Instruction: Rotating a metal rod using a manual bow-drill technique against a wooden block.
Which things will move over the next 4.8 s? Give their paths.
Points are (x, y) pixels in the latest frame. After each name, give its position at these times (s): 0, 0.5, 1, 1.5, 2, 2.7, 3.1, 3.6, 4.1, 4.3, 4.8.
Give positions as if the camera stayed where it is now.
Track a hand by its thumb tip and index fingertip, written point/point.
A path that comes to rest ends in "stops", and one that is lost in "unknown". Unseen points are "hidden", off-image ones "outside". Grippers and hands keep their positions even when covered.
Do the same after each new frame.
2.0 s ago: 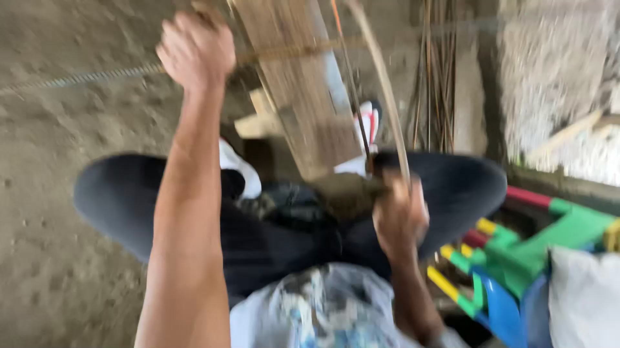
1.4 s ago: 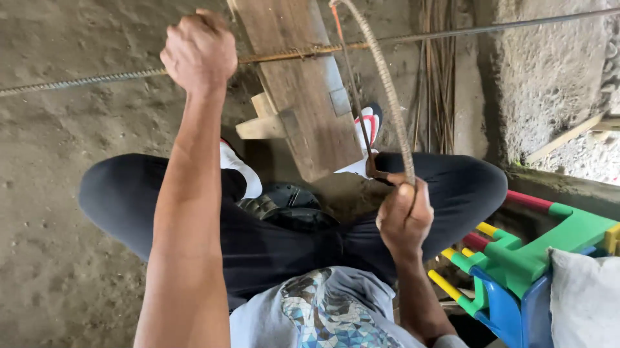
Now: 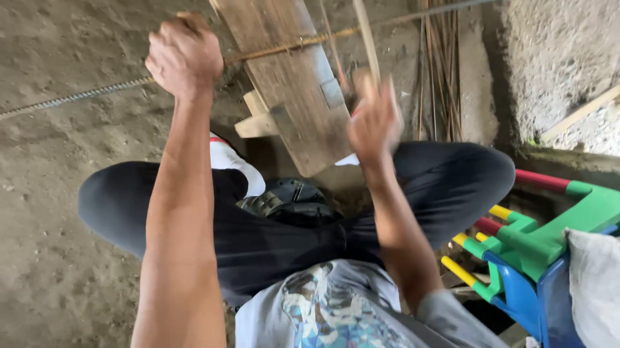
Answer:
bow-shaped hacksaw with bent rebar frame: (368, 39) (376, 84) (373, 88) (361, 46) outside outside (350, 10) (366, 98) (375, 106) (368, 36) (373, 98)
right hand: (384, 117)/(379, 102) (396, 166)/(387, 159) (385, 186)/(378, 169) (372, 133)/(366, 110) (359, 65)/(355, 52) (359, 101)/(377, 78) (363, 119)/(356, 116) (379, 182)/(375, 173) (386, 188)/(382, 180) (378, 129)/(371, 124) (384, 174)/(380, 156)

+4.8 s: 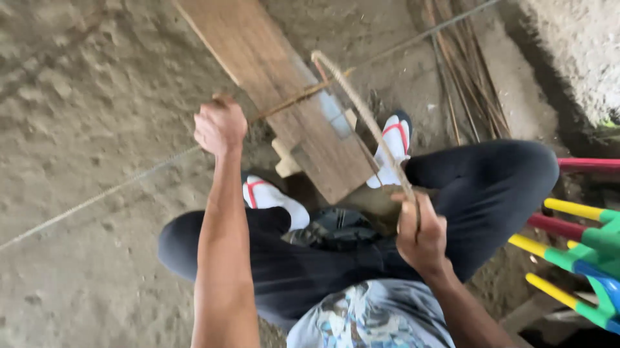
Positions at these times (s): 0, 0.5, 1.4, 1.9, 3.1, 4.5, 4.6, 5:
bow-shaped hacksaw with bent rebar frame: (368, 118) (328, 46) (342, 86) (328, 59) (350, 79) (330, 61) (346, 81) (338, 68)
right hand: (395, 184)/(387, 168) (351, 101)/(337, 95) (382, 169)/(373, 149) (347, 104)/(339, 99) (380, 173)/(375, 159) (349, 114)/(341, 108) (375, 159)/(368, 144) (359, 117)/(346, 111)

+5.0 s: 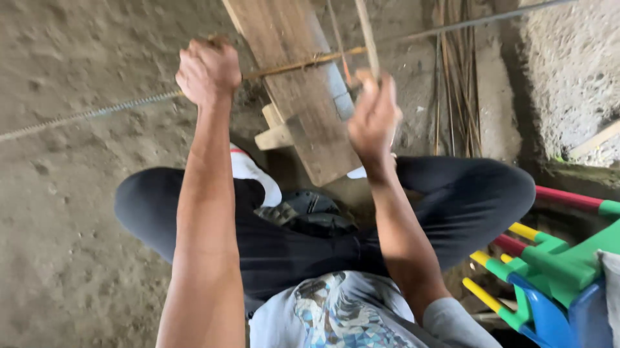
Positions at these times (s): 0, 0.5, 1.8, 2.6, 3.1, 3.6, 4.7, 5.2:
bow-shaped hacksaw with bent rebar frame: (368, 34) (375, 63) (370, 34) (368, 50) (369, 25) (369, 31) (375, 67) (383, 100)
right hand: (376, 95)/(363, 86) (382, 167)/(382, 149) (376, 104)/(364, 94) (378, 144)/(371, 123) (375, 87)/(361, 77) (377, 93)/(363, 84) (379, 161)/(379, 138) (396, 198)/(386, 185)

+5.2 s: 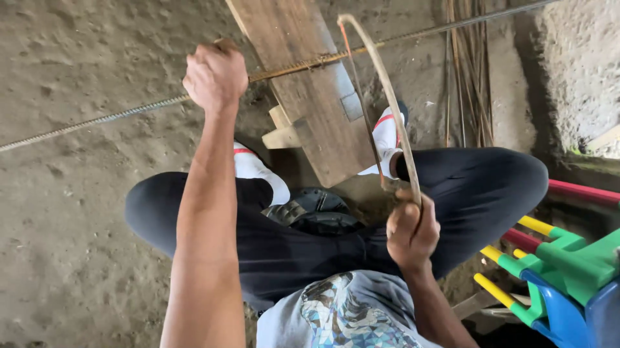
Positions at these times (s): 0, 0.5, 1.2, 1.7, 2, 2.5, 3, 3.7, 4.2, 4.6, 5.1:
bow-shaped hacksaw with bent rebar frame: (392, 101) (383, 78) (393, 97) (381, 67) (375, 32) (393, 83) (398, 101) (397, 95) (399, 100) (384, 36) (381, 40)
right hand: (407, 200)/(397, 186) (396, 184)/(398, 171) (412, 199)/(404, 196) (392, 172)/(395, 159) (381, 97)/(370, 88) (406, 181)/(403, 166) (423, 196)/(410, 196) (413, 191)/(401, 185) (410, 199)/(408, 184) (386, 90)/(374, 82) (382, 103)/(377, 84)

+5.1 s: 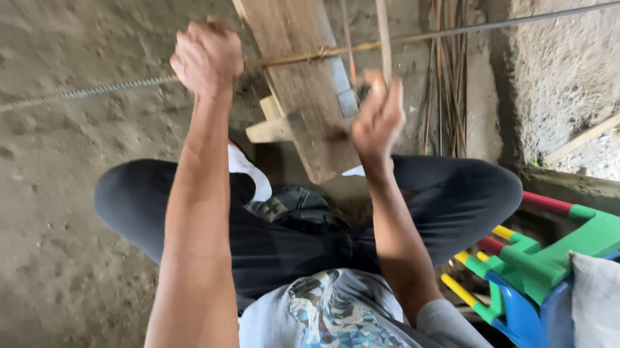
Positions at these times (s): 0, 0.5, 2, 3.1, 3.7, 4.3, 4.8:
bow-shaped hacksaw with bent rebar frame: (385, 39) (391, 71) (382, 59) (383, 30) (387, 33) (379, 33) (377, 50)
right hand: (380, 102)/(376, 83) (384, 167)/(386, 151) (382, 146)/(382, 121) (378, 85)/(368, 77) (379, 79)/(370, 70) (372, 83)/(363, 79) (379, 128)/(378, 111)

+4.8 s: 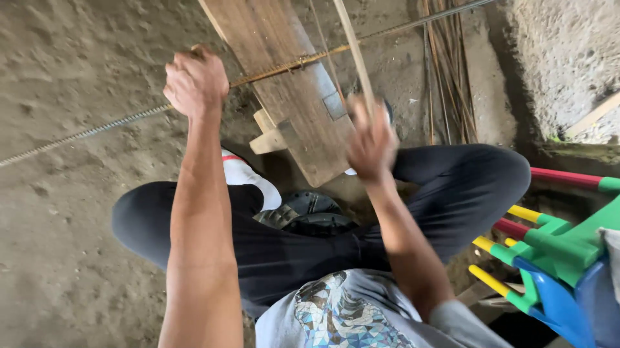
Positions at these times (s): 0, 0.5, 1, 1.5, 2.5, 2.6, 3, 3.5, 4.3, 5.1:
bow-shaped hacksaw with bent rebar frame: (356, 50) (372, 89) (371, 96) (363, 64) (349, 9) (356, 20) (354, 41) (367, 102) (348, 20) (355, 63)
right hand: (369, 125)/(367, 109) (389, 174)/(377, 164) (386, 181)/(378, 170) (377, 155)/(386, 137) (355, 89)/(350, 76) (365, 103)/(360, 96) (365, 131)/(364, 123) (387, 187)/(379, 178) (347, 83)/(342, 81) (372, 144)/(375, 118)

